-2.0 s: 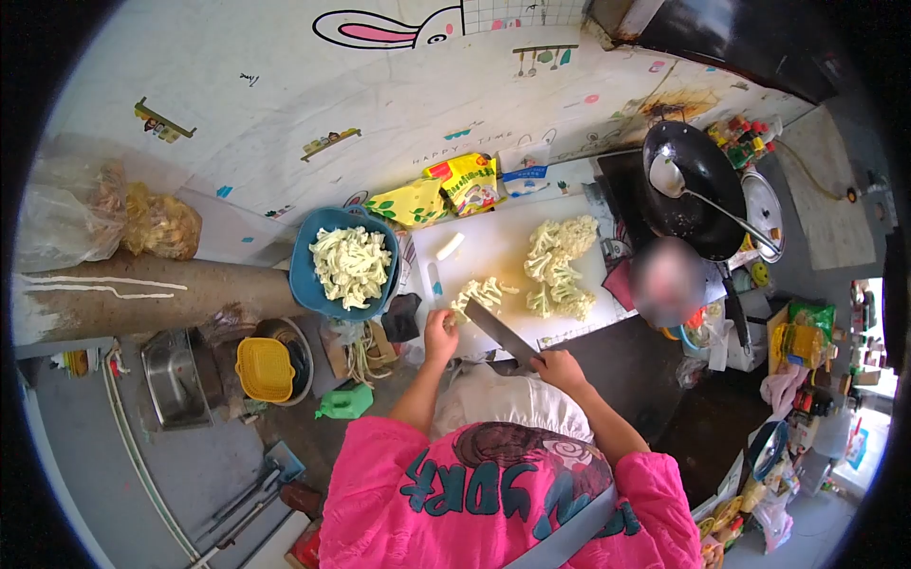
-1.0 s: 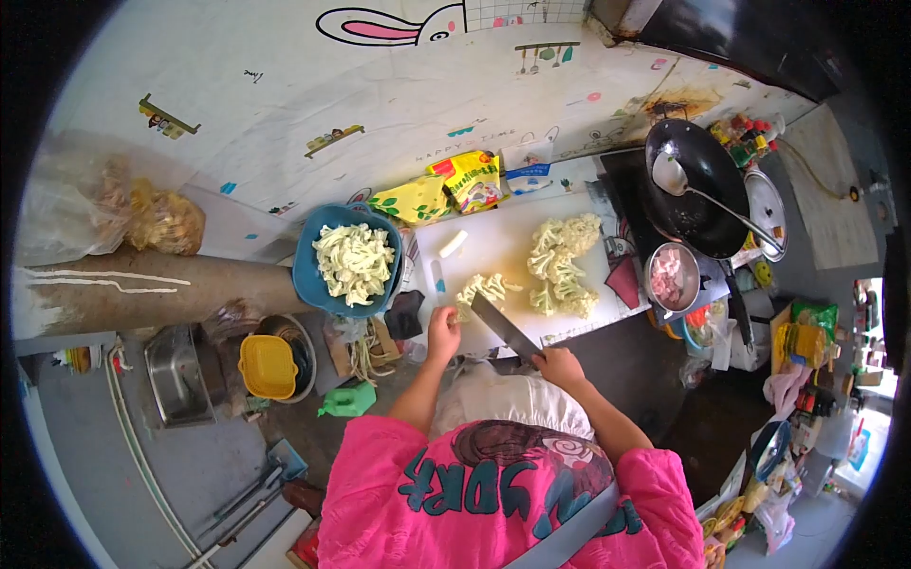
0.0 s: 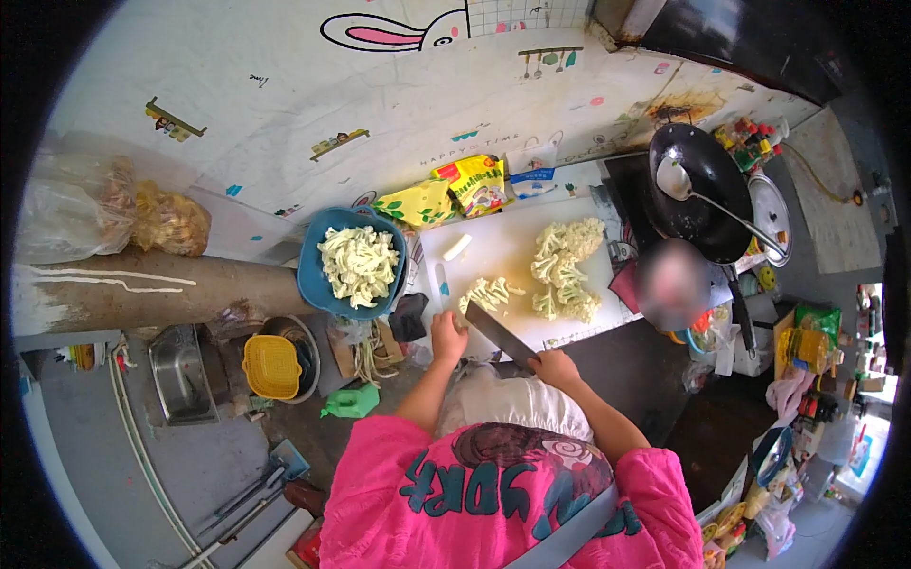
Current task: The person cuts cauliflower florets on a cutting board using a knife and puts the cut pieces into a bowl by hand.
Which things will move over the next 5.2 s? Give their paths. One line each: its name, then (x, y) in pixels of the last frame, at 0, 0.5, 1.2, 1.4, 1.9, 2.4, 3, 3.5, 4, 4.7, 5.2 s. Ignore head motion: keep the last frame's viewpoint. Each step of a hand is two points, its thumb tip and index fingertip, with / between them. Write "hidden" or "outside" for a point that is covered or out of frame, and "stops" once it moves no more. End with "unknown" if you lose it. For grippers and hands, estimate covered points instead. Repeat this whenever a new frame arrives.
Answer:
steel cleaver with wooden handle: (505, 337) (511, 336) (509, 336) (508, 335) (508, 335) (533, 321) (558, 315) (550, 319) (543, 322) (533, 315) (516, 324)
handful of cut cauliflower pieces: (490, 294) (490, 294) (490, 294) (490, 294) (490, 294) (487, 290) (507, 284) (488, 279) (489, 286) (452, 301) (465, 303)
left hand: (462, 326)/(456, 318) (465, 320)/(461, 312) (463, 321)/(462, 316) (462, 321)/(462, 317) (458, 321)/(455, 316) (481, 316)/(477, 289) (505, 304)/(511, 286) (471, 311)/(499, 284) (486, 301)/(494, 286) (457, 294)/(451, 288) (473, 300)/(465, 289)
right hand: (529, 361)/(540, 364) (537, 361)/(546, 366) (533, 362)/(542, 364) (530, 360)/(540, 363) (530, 361)/(542, 364) (551, 352)/(559, 358) (573, 349)/(578, 358) (567, 351)/(573, 361) (559, 355)/(565, 365) (540, 342)/(544, 358) (520, 353)/(522, 363)

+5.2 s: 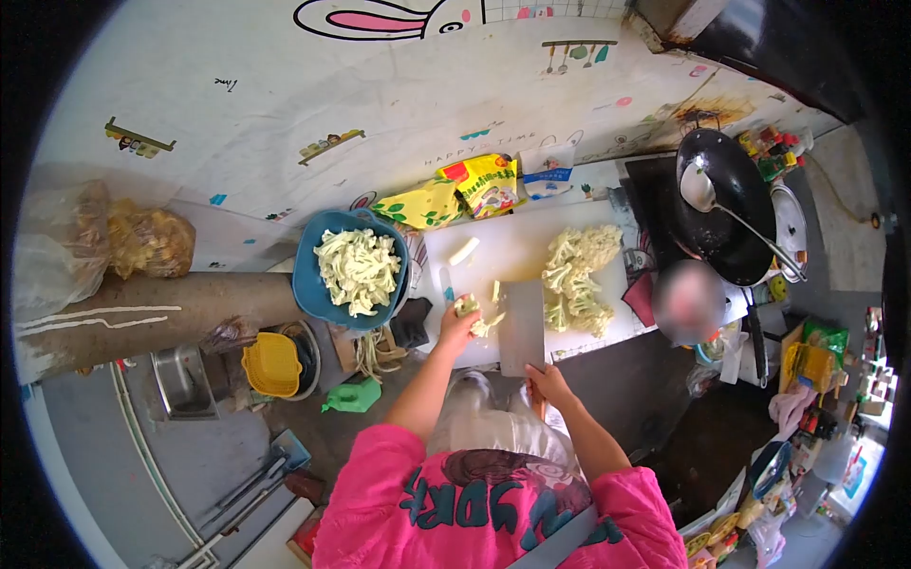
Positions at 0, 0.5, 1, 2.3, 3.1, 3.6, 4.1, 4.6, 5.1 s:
steel cleaver with wooden handle: (524, 334) (516, 331) (413, 293) (545, 291) (594, 333) (546, 344) stops
handful of cut cauliflower pieces: (471, 313) (488, 306) (372, 271) hidden hidden hidden hidden hidden hidden
cauliflower floret with stem: hidden hidden hidden hidden (532, 318) (503, 309) stops
left hand: (479, 310)/(471, 296) (496, 309)/(487, 290) (370, 276)/(359, 255) (491, 316)/(500, 293) (520, 330)/(519, 324) (500, 315)/(496, 299) (498, 307)/(499, 295) (489, 312)/(491, 298) (488, 318)/(488, 302)
right hand: (526, 365)/(528, 376) (519, 365)/(521, 377) (432, 333)/(443, 344) (542, 338)/(545, 349) (598, 375)/(599, 386) (568, 384)/(573, 384) (572, 382)/(575, 381) (566, 379)/(569, 380) (561, 383)/(567, 384)

